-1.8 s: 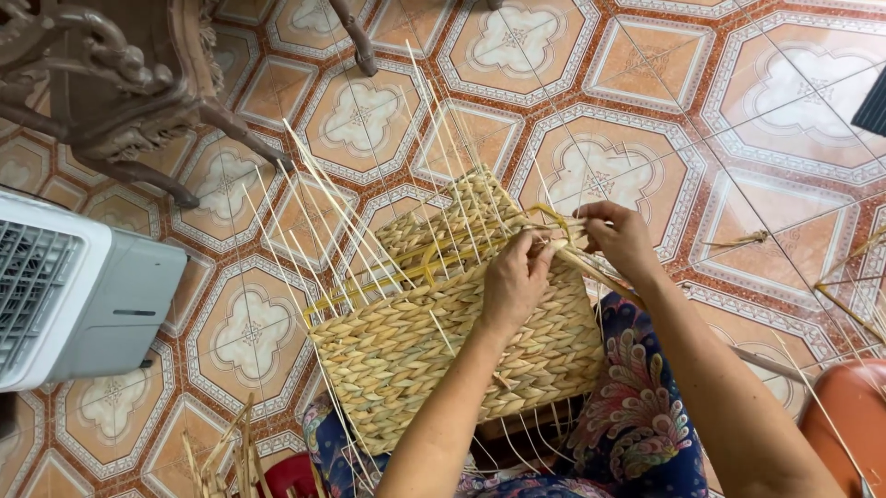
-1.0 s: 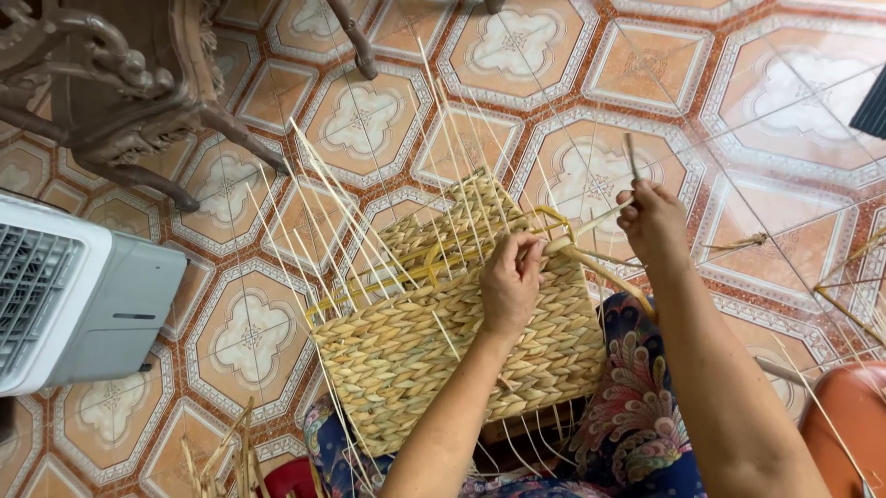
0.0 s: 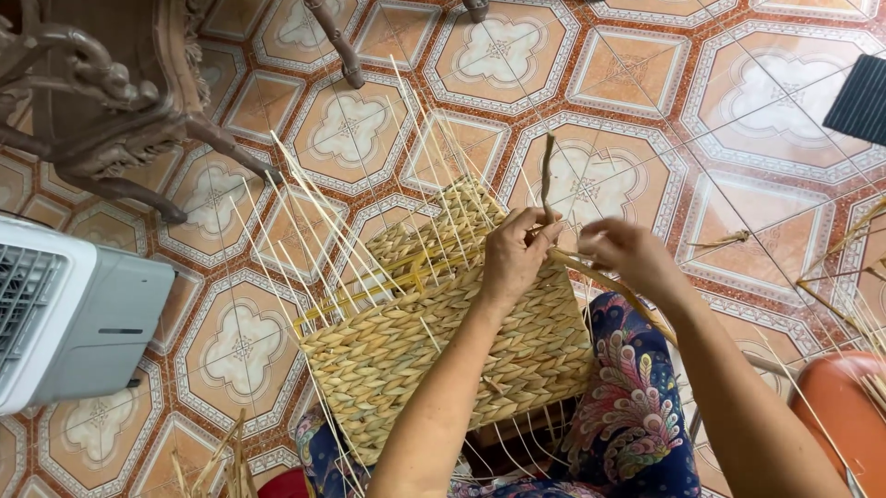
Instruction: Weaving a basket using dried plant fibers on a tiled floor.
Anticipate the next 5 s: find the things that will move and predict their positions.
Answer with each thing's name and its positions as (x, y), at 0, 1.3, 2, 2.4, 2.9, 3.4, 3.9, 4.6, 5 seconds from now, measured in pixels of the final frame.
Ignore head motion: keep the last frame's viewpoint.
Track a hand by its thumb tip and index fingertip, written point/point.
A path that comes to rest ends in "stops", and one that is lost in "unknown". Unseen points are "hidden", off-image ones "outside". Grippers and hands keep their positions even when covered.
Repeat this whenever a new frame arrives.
dark-tipped dried fiber strand: (547, 183) (513, 207) (576, 204) (578, 200) (586, 203) (595, 198) (593, 196) (588, 185) (590, 182)
curved tan fiber strand: (609, 282) (555, 242) hidden hidden hidden hidden hidden hidden hidden
left hand: (559, 227)/(557, 221) (545, 221)/(546, 216) (541, 248)/(537, 235) (539, 259)/(539, 245) (533, 262)/(534, 245) (536, 253)/(533, 247) (537, 252)/(533, 235) (542, 246)/(535, 238) (531, 251)/(524, 235)
right hand: (592, 234)/(587, 235) (565, 237)/(567, 243) (555, 236)/(564, 223) (562, 253)/(556, 236) (559, 248)/(556, 241) (562, 245)/(550, 236) (562, 244)/(545, 239) (551, 244)/(547, 240) (550, 245)/(545, 241)

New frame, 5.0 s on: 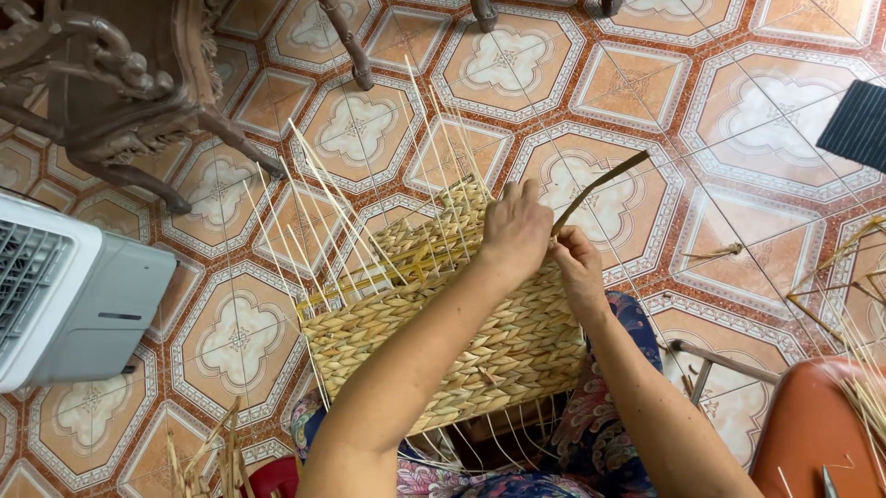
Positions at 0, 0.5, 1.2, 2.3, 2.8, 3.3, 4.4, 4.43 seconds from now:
dark-tipped dried fiber strand: (597, 184) (604, 174) hidden (496, 216) (517, 245) hidden (462, 259) (455, 262)
curved tan fiber strand: hidden hidden (528, 272) (498, 359) (509, 319) hidden (449, 232) (449, 237)
left hand: (535, 247)/(529, 231) (555, 245)/(553, 240) (516, 301)/(515, 288) (555, 253)/(549, 233) (510, 261)/(499, 256) (540, 261)/(519, 238) (533, 256)/(535, 248) (530, 255)/(532, 243)
right hand: (553, 243)/(549, 239) (551, 240)/(546, 231) (561, 231)/(556, 221) (553, 229)/(551, 226) (544, 225)/(544, 224) (547, 223)/(550, 218) (524, 235)/(523, 228) (523, 237)/(522, 227)

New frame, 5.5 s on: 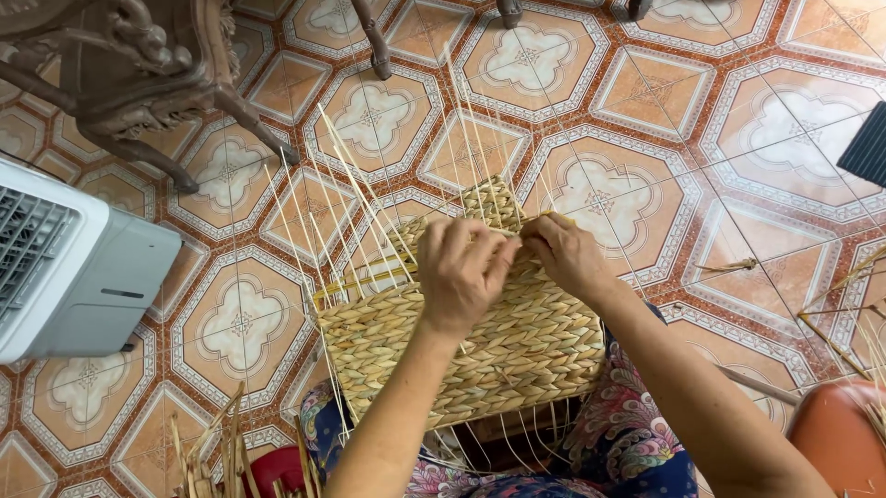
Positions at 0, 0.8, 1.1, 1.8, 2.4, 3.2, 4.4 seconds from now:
woven fiber basket: (460, 326) (460, 319) (461, 320) (458, 313) (470, 314) (477, 311) (488, 288)
curved tan fiber strand: hidden (537, 211) (503, 318) (496, 323) stops
left hand: (520, 239)/(500, 237) (524, 233)/(521, 236) (513, 256)/(506, 237) (386, 315)/(381, 297) outside (230, 445)/(208, 422) (253, 465)/(256, 461)
right hand: (528, 237)/(526, 230) (539, 234)/(538, 228) (528, 240)/(523, 232) (603, 254)/(599, 248) (554, 270)/(547, 250) (558, 272)/(550, 257) (573, 275)/(558, 261)

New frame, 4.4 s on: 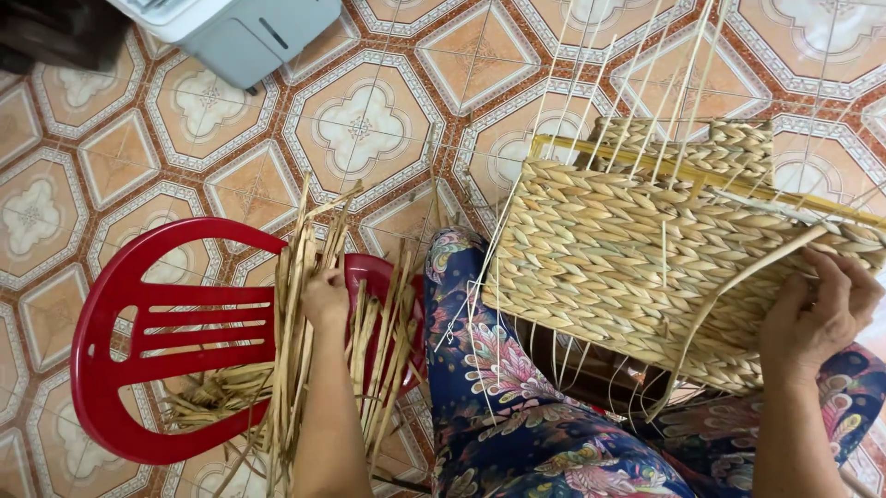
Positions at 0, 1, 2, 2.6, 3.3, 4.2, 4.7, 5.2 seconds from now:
woven fiber basket: (678, 256) (685, 261) (687, 278) (700, 267) (685, 271) stops
curved tan fiber strand: (717, 293) (717, 293) (717, 293) (717, 293) (753, 314) (757, 229) (759, 175) (792, 223)
long dried fiber strand: hidden hidden (374, 298) (631, 246) (618, 236) (599, 253) (678, 263) (677, 331)
left hand: (339, 280)/(341, 278) (320, 311)/(320, 316) (473, 268)/(479, 263) (785, 302)/(796, 289) (819, 257)/(812, 250) (753, 259)/(772, 250) (772, 169)/(794, 196) (818, 259)/(814, 255)
right hand: (803, 298)/(803, 275) (808, 304)/(810, 281) (780, 303)/(795, 291) (819, 301)/(816, 287) (829, 279)/(838, 280) (841, 231)/(850, 229) (803, 231)/(812, 226) (789, 235)/(792, 225)

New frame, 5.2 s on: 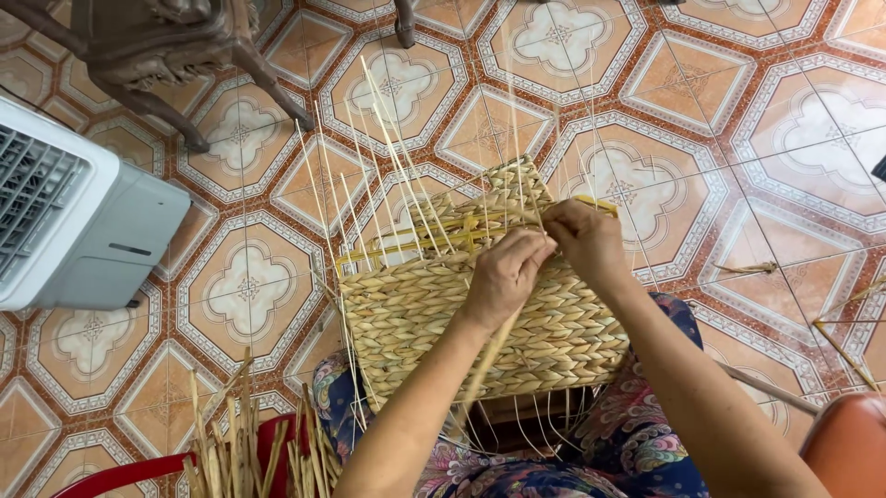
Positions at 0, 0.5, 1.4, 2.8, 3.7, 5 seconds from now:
woven fiber basket: (482, 293) (480, 292) (479, 290) (480, 291) (485, 292) (518, 280)
curved tan fiber strand: (537, 221) (518, 239) (406, 271) stops
long dried fiber strand: (491, 353) (498, 347) (360, 192) (378, 280) (377, 342) (474, 300)
left hand: (551, 247)/(551, 244) (523, 251)/(510, 229) (522, 239)/(508, 233) (497, 254)/(492, 241) (519, 244)/(520, 242) (228, 433)/(222, 428)
right hand: (548, 227)/(546, 218) (545, 225)/(549, 220) (528, 228)/(533, 224) (525, 232)/(523, 225) (523, 228)/(522, 223) (625, 275)/(621, 272)

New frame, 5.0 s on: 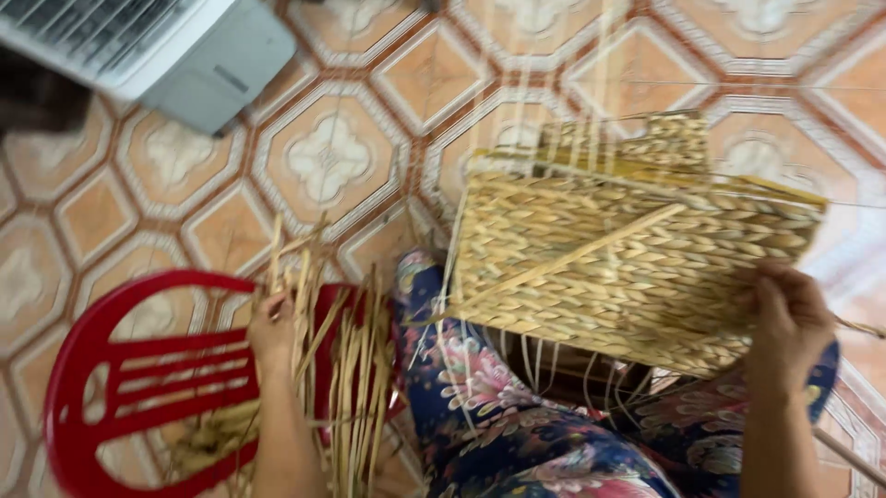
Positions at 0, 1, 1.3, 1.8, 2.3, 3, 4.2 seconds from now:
woven fiber basket: (630, 249) (621, 248) (625, 252) (612, 261) (617, 256) stops
long dried fiber strand: (568, 259) (568, 259) (568, 259) (568, 259) (635, 226) (638, 227) (664, 116)
long dried fiber strand: hidden hidden (312, 266) (423, 264) (479, 227) (467, 222) (455, 256)
left hand: (288, 299)/(284, 293) (319, 291)/(327, 287) (318, 277)/(333, 271) (585, 235)/(595, 224) (666, 209)/(664, 200) (655, 219)/(651, 204) (674, 192)/(668, 195)
right hand: (764, 281)/(761, 275) (743, 275)/(743, 276) (754, 278)/(751, 276) (720, 233)/(719, 215) (690, 224)/(700, 219) (683, 200)/(695, 200) (671, 197)/(671, 192)

